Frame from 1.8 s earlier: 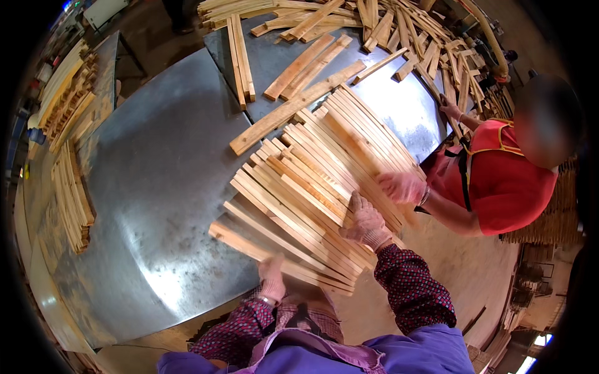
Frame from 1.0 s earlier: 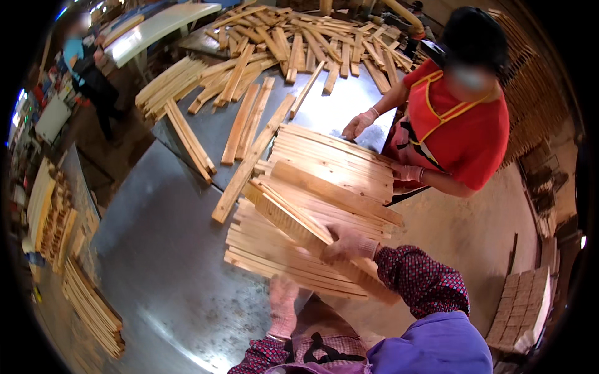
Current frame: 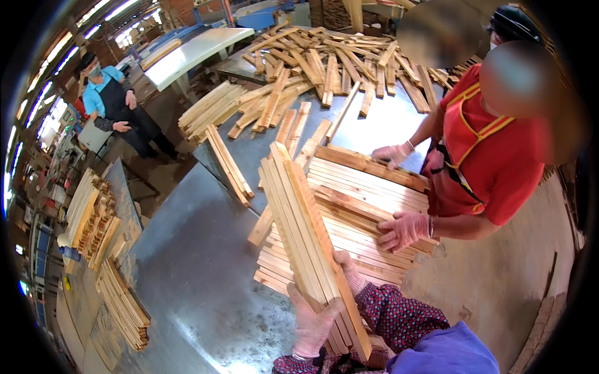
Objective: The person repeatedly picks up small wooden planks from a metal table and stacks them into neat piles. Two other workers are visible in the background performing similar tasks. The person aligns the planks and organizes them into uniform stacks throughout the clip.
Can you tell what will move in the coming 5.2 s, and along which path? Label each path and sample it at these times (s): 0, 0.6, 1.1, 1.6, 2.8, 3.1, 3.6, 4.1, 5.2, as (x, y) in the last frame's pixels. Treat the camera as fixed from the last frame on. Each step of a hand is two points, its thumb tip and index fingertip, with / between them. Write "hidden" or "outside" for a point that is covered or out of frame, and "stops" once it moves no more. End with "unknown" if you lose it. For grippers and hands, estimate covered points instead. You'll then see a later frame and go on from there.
small bundle of wooden planks: (307, 243) (253, 260) (216, 269) (213, 274) (234, 282) (234, 282) (231, 280) (240, 278) (237, 289)
wooden plank with saw marks: hidden (245, 281) (220, 289) (209, 301) (206, 315) (206, 315) (206, 315) (206, 315) hidden
orange-brown wooden plank: hidden hidden hidden hidden (209, 295) (213, 292) (137, 297) (128, 293) (131, 298)
left hand: (340, 302)/(292, 283) (288, 307)/(260, 290) (241, 305)/(235, 292) (222, 308)/(216, 300) (186, 257)/(176, 253) (241, 309)/(235, 309) (145, 306)/(139, 307) (148, 303)/(133, 295) (234, 310)/(233, 306)
right hand: (335, 254)/(312, 258) (256, 291)/(250, 280) (217, 287)/(227, 268) (218, 293)/(229, 279) (277, 343)/(272, 347) (270, 343)/(268, 350) (249, 316)/(249, 307) (249, 309)/(249, 279) (246, 321)/(249, 291)

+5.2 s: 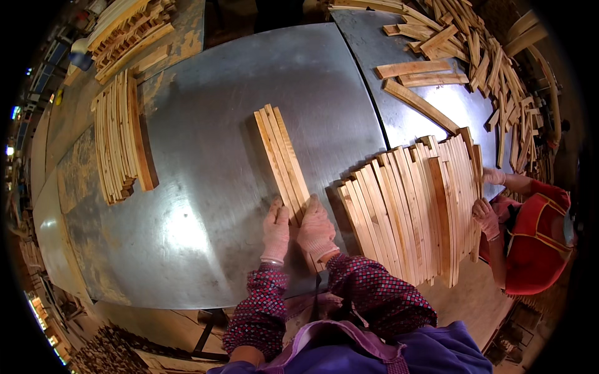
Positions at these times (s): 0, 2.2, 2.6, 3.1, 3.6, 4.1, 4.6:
batch of pale wooden planks: (379, 223) (372, 225) (368, 223) (354, 226) (364, 229) stops
pale wooden plank: hidden hidden hidden hidden hidden (324, 234) (303, 210)
left hand: (284, 207)/(279, 198) (354, 269)/(354, 255) (344, 257)/(341, 249) (332, 245)/(323, 236) (371, 145)/(366, 131) (389, 146)/(379, 132) (312, 141)/(303, 130)
right hand: (290, 227)/(315, 194) (419, 279)/(417, 280) (417, 272)/(410, 271) (376, 293)/(376, 287) (374, 291)/(369, 291) (378, 299)/(371, 300) (337, 308)/(330, 302)

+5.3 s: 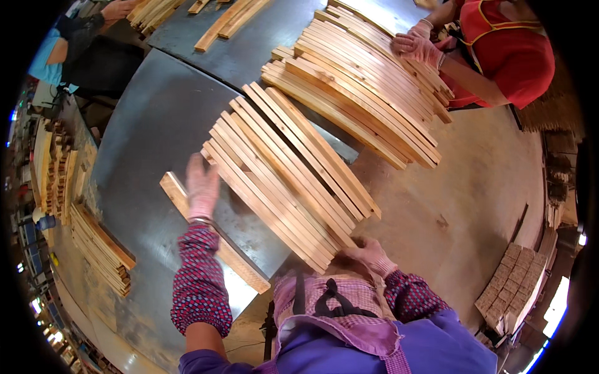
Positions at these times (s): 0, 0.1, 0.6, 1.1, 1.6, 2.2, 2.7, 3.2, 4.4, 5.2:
batch of pale wooden planks: (290, 178) (290, 178) (290, 178) (290, 178) (290, 178) (282, 169) (274, 172) (267, 193) (208, 226) (207, 223)
pale wooden plank: (213, 234) (213, 234) (213, 234) (223, 213) (180, 165) (177, 79) (188, 71) hidden hidden hidden
reddish wooden plank: (292, 182) (294, 183) (217, 228) (226, 210) (185, 160) (182, 74) (192, 66) hidden hidden hidden
left hand: (215, 165)/(195, 155) (259, 178)/(241, 164) (226, 230)/(210, 224) (248, 226)/(228, 226) (193, 170)/(175, 166) (184, 69)/(165, 75) (187, 119)/(173, 117) (230, 212)/(226, 206) (199, 254)/(181, 243) (217, 265)/(207, 263)
right hand: (346, 250)/(347, 242) (354, 258)/(356, 247) (282, 293)/(295, 278) (273, 293)/(285, 278) (261, 271)/(272, 254) (323, 157)/(335, 146) (298, 154)/(311, 148) (274, 157)/(293, 159) (242, 213)/(229, 195) (254, 212)/(250, 190)

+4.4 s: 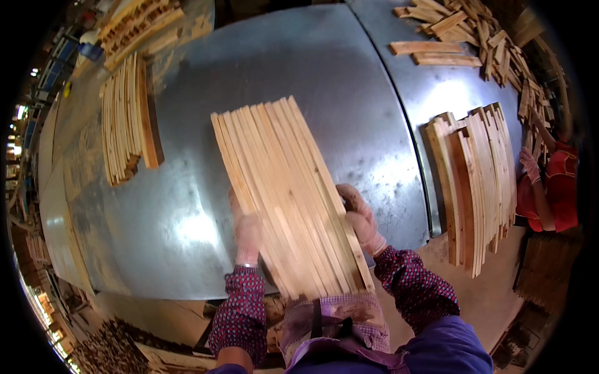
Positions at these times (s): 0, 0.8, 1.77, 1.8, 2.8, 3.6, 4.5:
batch of pale wooden planks: (288, 198) (287, 193) (285, 186) (287, 186) (256, 57) (262, 52) (262, 52)
tan wooden plank: hidden hidden hidden hidden hidden (470, 201) (458, 184)
left hand: (255, 216)/(237, 189) (262, 239)/(244, 227) (236, 151)/(227, 134) (243, 170)/(235, 154) (229, 83)/(231, 78) (305, 255)/(310, 252) (395, 250)/(393, 239)
right hand: (344, 216)/(339, 189) (346, 221)/(353, 199) (333, 267)/(343, 262) (340, 259)/(351, 254) (290, 68)/(298, 73) (354, 235)/(355, 229) (462, 235)/(473, 219)

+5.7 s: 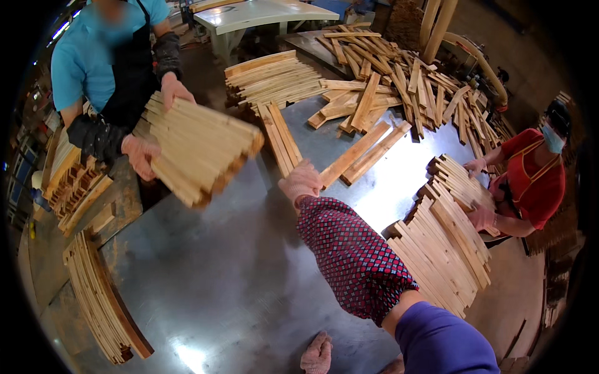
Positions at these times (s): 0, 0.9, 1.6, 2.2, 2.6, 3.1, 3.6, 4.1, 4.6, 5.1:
narrow bundle of wooden planks: (283, 145) (270, 165) stops
tan wooden plank: hidden (456, 245) (437, 247) (161, 296) (106, 293) (107, 289) (108, 283) stops
brown wooden plank: hidden hidden hidden hidden hidden (431, 262) (370, 307) (369, 305) (328, 344) (266, 330)
wide batch of pale wooden planks: (435, 257) (435, 257) (435, 257) (435, 257) (435, 257) (435, 257) (353, 332) (330, 332) (331, 346) (331, 346)
left hand: (330, 343)/(325, 335) (398, 325)/(385, 313) (436, 315)/(418, 302) (191, 329)/(175, 318) (123, 303)/(114, 294) (227, 321)/(209, 302) (292, 354)/(269, 348) (294, 353)/(266, 343) outside/(283, 359) (292, 370)/(279, 357)
right hand: (290, 179)/(307, 167) (464, 284)/(473, 277) (450, 302)/(448, 295) (348, 365)/(345, 346) outside/(331, 373) (416, 344)/(426, 337) (400, 345)/(419, 328) (390, 353)/(396, 338) outside outside

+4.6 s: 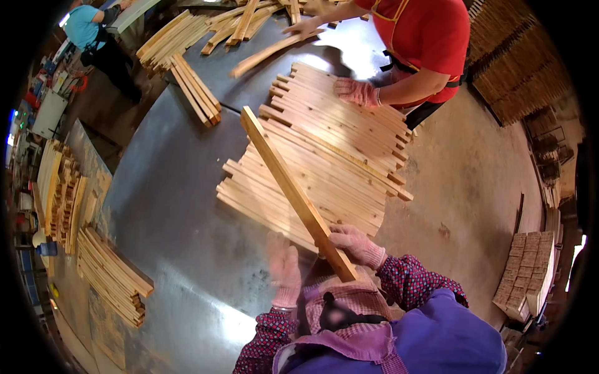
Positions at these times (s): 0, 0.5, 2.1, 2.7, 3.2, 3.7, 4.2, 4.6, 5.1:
brown wooden plank: (295, 194) (242, 208) (188, 102) stops
wide batch of pale wooden planks: (299, 196) (299, 196) (301, 202) (285, 209) (282, 211) (283, 203) (283, 203) (284, 211) (283, 211)
long wooden plank: (339, 157) (339, 157) (339, 157) (339, 157) (340, 171) (324, 136) (174, 123) (185, 108) (187, 117)
left hand: (289, 248)/(268, 232) (275, 234)/(261, 228) (278, 251)/(271, 247) (268, 258)/(274, 254) (274, 258)/(274, 254) (296, 234)/(265, 224) (191, 135)/(171, 133) (198, 123)/(185, 121) (225, 234)/(217, 230)
right hand: (328, 238)/(319, 240) (283, 256)/(279, 246) (379, 206)/(383, 198) (363, 232)/(367, 228) (385, 221)/(386, 216) (385, 208)/(383, 197) (293, 185)/(300, 161) (318, 159)/(316, 148) (303, 149)/(302, 140)

